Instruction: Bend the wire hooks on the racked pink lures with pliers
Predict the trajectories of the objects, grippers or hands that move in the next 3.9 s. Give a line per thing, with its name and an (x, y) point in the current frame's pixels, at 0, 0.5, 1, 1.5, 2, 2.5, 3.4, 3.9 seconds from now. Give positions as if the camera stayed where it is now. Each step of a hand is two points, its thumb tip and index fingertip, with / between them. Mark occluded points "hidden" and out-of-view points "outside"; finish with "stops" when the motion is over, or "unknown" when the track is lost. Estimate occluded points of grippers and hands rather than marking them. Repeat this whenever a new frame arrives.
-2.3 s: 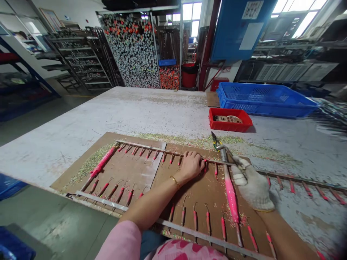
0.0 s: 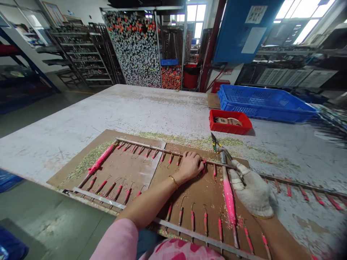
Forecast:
metal bending hand tool: (232, 163) (220, 167) (232, 161) (220, 166) (228, 163) (223, 166) (221, 167) (231, 161)

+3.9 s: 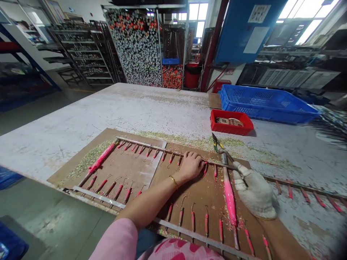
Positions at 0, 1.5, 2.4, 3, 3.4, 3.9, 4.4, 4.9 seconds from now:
metal bending hand tool: (233, 162) (222, 167) (229, 165) (224, 166) (235, 162) (220, 168) (232, 162) (222, 168)
right hand: (233, 173)/(230, 163) (230, 175)/(226, 166) (231, 172)/(230, 162) (230, 174)/(226, 164) (233, 173)/(230, 162) (229, 175)/(222, 165) (231, 173)/(228, 162) (232, 175)/(225, 165)

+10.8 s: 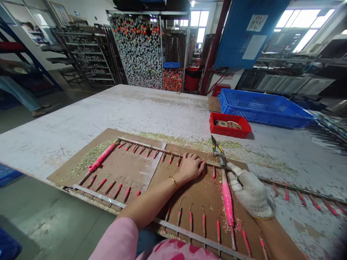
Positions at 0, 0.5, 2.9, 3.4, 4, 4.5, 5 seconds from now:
metal rack with pink-coated wire hooks: (227, 199) (227, 199) (207, 186) (194, 181) (198, 178) (197, 167) (191, 166)
metal bending hand tool: (227, 165) (220, 169) outside outside outside outside outside
left hand: (204, 164)/(200, 167) (204, 164)/(201, 167) (182, 163)/(180, 163) (181, 152)/(178, 151) (257, 145)/(255, 146) (315, 171)/(304, 165) (315, 181)/(306, 167)
right hand: (230, 175)/(224, 164) (229, 176)/(222, 167) outside outside (341, 210)/(343, 205) (337, 204)/(342, 202) (338, 204)/(342, 201)

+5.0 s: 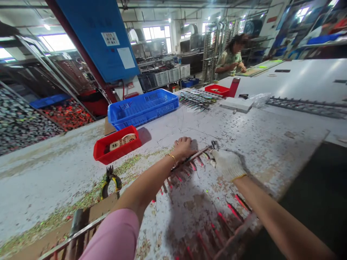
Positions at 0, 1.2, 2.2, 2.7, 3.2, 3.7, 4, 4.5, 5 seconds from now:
metal bending hand tool: (216, 148) (217, 148) (217, 146) (260, 185) outside (269, 222) (275, 217) (268, 207) (264, 214)
left hand: (199, 151)/(193, 142) (206, 145)/(200, 138) (197, 149)/(193, 142) (221, 198)/(219, 184) (252, 225)/(248, 197) (253, 226)/(249, 198) stops

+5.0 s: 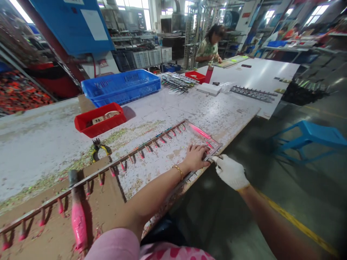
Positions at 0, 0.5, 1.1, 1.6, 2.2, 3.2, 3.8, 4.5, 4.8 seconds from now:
metal bending hand tool: (217, 159) (217, 160) (217, 156) (223, 156) (220, 152) (221, 154) (222, 152) (226, 166) (227, 172)
left hand: (210, 165)/(210, 151) (210, 165)/(210, 151) (210, 165)/(209, 151) (215, 156)/(210, 143) (215, 156)/(213, 144) (217, 157)/(215, 145) (217, 157)/(215, 145) (204, 151)/(206, 145) (180, 147)/(183, 146)
right hand: (221, 164)/(214, 157) (221, 164)/(215, 156) (220, 163)/(214, 156) (226, 161)/(221, 153) (223, 158)/(218, 150) (225, 156)/(220, 151) (226, 157)/(221, 151) unknown

